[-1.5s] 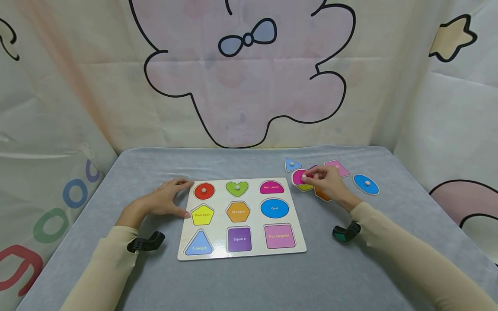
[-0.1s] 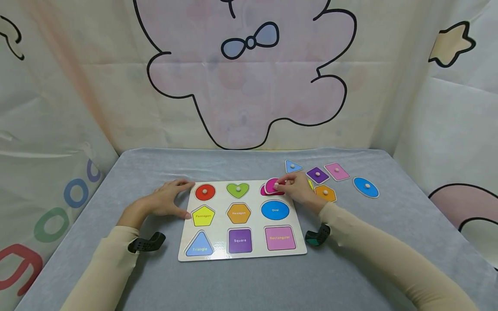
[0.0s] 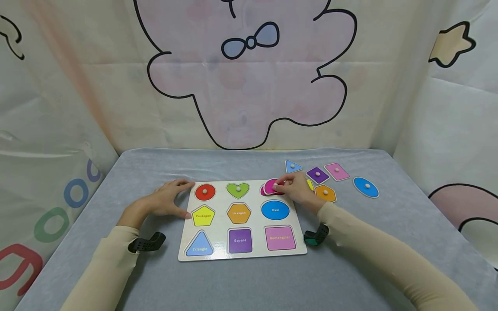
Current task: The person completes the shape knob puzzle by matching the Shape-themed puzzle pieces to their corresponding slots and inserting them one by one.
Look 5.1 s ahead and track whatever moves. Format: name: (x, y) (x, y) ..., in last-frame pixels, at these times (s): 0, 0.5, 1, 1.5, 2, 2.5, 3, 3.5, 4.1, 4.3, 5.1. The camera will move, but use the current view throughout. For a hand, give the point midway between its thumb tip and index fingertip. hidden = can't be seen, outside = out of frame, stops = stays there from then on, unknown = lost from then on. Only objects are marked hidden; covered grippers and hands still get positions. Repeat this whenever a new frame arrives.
right hand: (278, 185) (277, 188) (275, 189) (275, 189) (275, 190) (276, 188) (282, 188) (291, 188) (303, 185) (306, 182) (309, 183)

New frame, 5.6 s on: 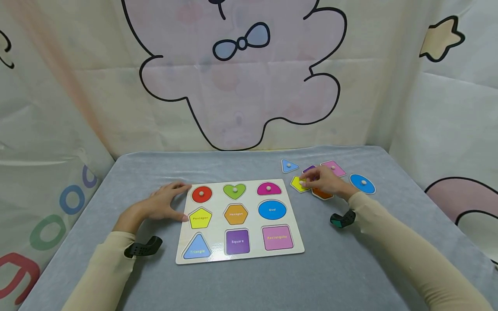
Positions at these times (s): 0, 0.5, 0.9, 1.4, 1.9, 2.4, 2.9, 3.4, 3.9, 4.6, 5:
yellow pentagon puzzle piece: (300, 184) (300, 184) (300, 182) (296, 179) (292, 180) (283, 184) (272, 191) (264, 195) (255, 199) (238, 204) (230, 208)
right hand: (306, 183) (305, 184) (305, 182) (301, 179) (295, 181) (287, 186) (277, 192) (268, 195) (259, 199) (242, 205) (233, 208)

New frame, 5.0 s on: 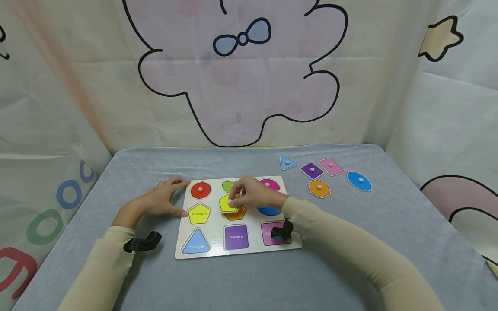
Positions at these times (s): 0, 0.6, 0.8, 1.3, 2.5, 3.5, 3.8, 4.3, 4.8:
yellow pentagon puzzle piece: (230, 204) (213, 210) (209, 210) (203, 210) (198, 214) stops
right hand: (232, 204) (216, 211) (212, 211) (206, 210) (200, 216) (220, 198) (233, 193) (257, 188) (284, 184)

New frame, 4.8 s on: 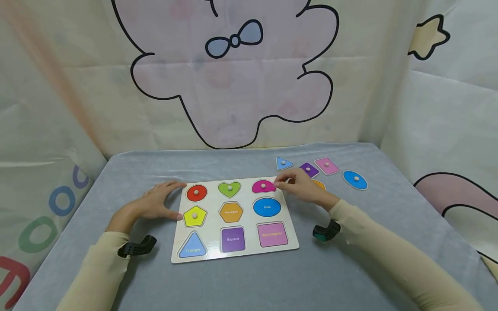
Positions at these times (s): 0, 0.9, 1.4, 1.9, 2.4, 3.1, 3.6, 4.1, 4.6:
orange hexagon puzzle piece: (320, 185) (316, 187) (316, 186) (313, 186) (304, 187) (291, 194) (275, 198) (262, 200) (252, 201)
right hand: (279, 185) (319, 186) (319, 187) (317, 186) (307, 187) (294, 193) (278, 198) (266, 199) (255, 201)

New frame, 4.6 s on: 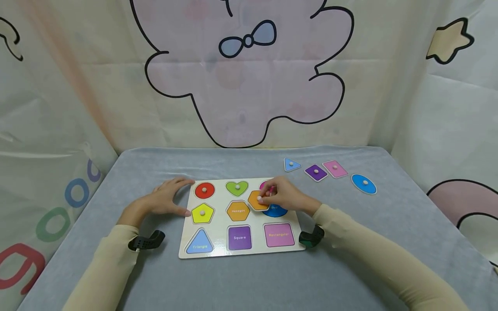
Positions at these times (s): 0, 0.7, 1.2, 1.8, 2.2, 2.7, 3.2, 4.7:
orange hexagon puzzle piece: (259, 200) (249, 203) (241, 206) (237, 209) stops
right hand: (262, 201) (251, 204) (244, 207) (240, 210) (240, 211) (240, 211) (242, 208) (277, 190)

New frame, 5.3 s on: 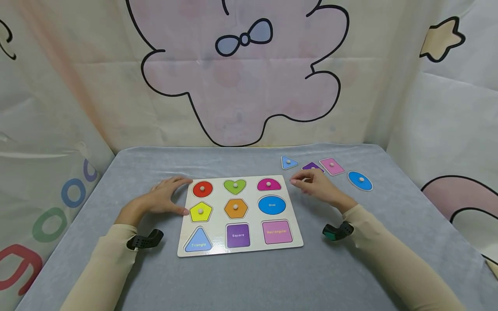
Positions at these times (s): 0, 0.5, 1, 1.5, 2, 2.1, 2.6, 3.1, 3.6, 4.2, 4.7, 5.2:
right hand: (295, 182) (314, 182) (330, 181) (345, 178) (357, 177) (358, 176) (365, 176) (366, 178) (367, 179) (367, 179) (365, 178) (362, 179)

